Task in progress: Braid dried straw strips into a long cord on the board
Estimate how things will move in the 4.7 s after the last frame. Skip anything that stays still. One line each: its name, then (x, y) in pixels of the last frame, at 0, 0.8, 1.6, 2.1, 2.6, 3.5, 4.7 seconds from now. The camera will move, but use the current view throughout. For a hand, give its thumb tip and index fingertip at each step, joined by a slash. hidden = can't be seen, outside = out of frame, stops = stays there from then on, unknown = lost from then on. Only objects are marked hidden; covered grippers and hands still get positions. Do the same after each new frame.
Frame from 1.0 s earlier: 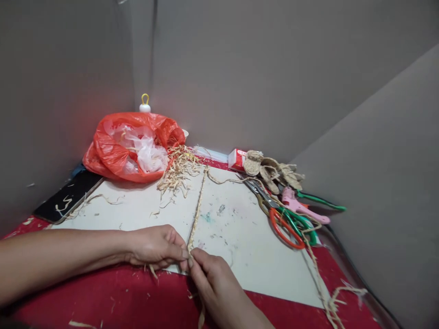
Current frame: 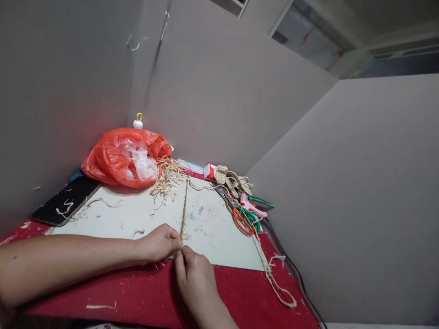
left hand: (181, 245)/(177, 252) (193, 243)/(181, 253) (186, 248)/(186, 261) (187, 251)/(187, 258) (184, 256)/(187, 259) (181, 250)/(181, 257) (183, 249)/(184, 253)
right hand: (181, 251)/(177, 261) (193, 304)/(186, 311) (185, 241)/(192, 258) (182, 241)/(187, 260) (182, 241)/(180, 252) (182, 244)/(181, 258) (186, 246)/(187, 261)

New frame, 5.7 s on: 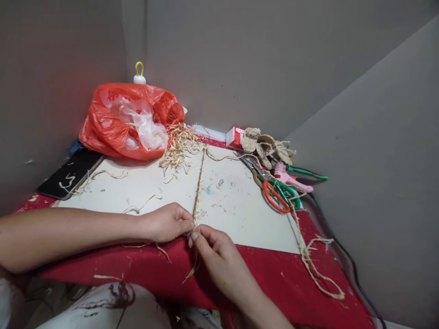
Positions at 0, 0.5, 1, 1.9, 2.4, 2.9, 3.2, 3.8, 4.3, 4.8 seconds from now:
braided straw cord: (198, 197) (198, 196) (195, 200) (197, 168) (244, 147) (300, 121) (233, 165) (200, 182) (205, 179) (224, 191)
left hand: (196, 227)/(191, 240) (199, 230)/(192, 243) (196, 231)/(187, 241) (195, 197)/(181, 206) (193, 190)/(179, 203) (194, 200)/(181, 211) (193, 196)/(181, 208) (190, 177)/(188, 191) (193, 177)/(190, 194) (198, 213)/(204, 216)
right hand: (193, 230)/(195, 249) (188, 245)/(183, 244) unknown

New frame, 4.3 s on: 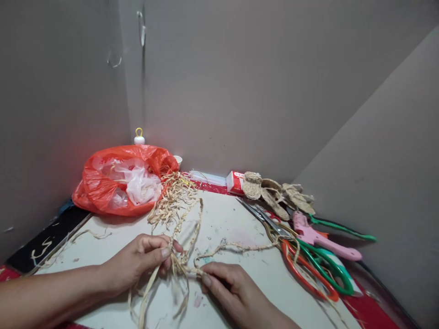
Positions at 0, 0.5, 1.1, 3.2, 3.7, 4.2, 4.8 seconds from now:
braided straw cord: (192, 249) (214, 273) (217, 256) (429, 142) (207, 251) (194, 240) (216, 241)
left hand: (171, 250)/(169, 273) (172, 315)/(180, 323) outside unknown
right hand: (204, 273)/(207, 294) (211, 277)/(213, 295) (218, 271)/(225, 288) unknown

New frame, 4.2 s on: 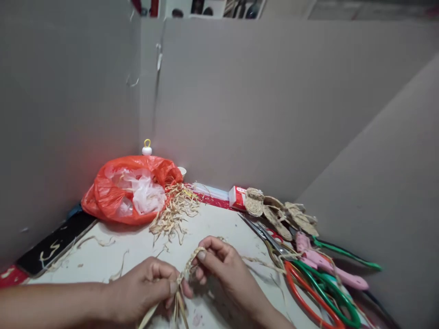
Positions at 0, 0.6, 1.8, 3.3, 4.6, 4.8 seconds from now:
braided straw cord: (198, 253) (219, 256) (210, 243) (211, 248) (219, 234) (224, 221)
left hand: (185, 283)/(190, 300) (194, 262)/(204, 268) (203, 258)/(210, 274) (200, 270)/(198, 279) (207, 264)/(209, 275) (224, 249)/(224, 253)
right hand: (197, 252)/(200, 256) (225, 241)/(218, 247) (208, 245)/(207, 235) (203, 249)/(206, 263) (226, 215)/(227, 223) (221, 195)/(218, 205)

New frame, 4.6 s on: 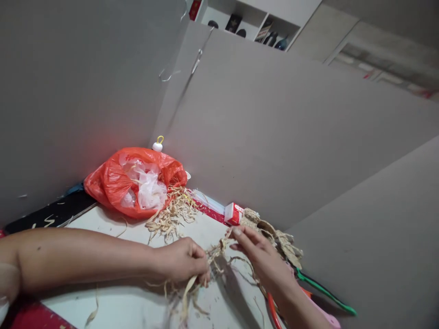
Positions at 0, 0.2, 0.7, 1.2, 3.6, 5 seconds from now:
braided straw cord: (221, 245) (225, 234) (212, 236) (211, 238) (238, 254) (228, 249)
left hand: (204, 272)/(205, 283) (222, 260)/(222, 265) (210, 230)/(212, 229) (214, 233)/(209, 234) (212, 237)/(212, 235) (209, 242)/(212, 240)
right hand: (232, 228)/(230, 236) (227, 207)/(220, 215) (204, 204)/(206, 203) (201, 214)/(201, 213) unknown

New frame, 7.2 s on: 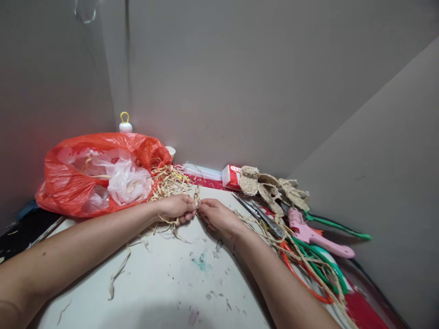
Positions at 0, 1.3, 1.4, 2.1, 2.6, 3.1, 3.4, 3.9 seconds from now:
left hand: (199, 211)/(194, 214) (190, 222)/(192, 219) (190, 222)/(193, 219) (180, 190)/(179, 196) (203, 207)/(201, 211) (200, 209)/(196, 213) (202, 209)/(199, 214) (201, 209)/(195, 211)
right hand: (198, 209)/(201, 213) (196, 209)/(205, 215) (195, 209)/(204, 215) (203, 208)/(211, 211) (204, 208)/(211, 211) (200, 213)/(205, 219) (202, 213)/(206, 222) (200, 217)/(197, 227)

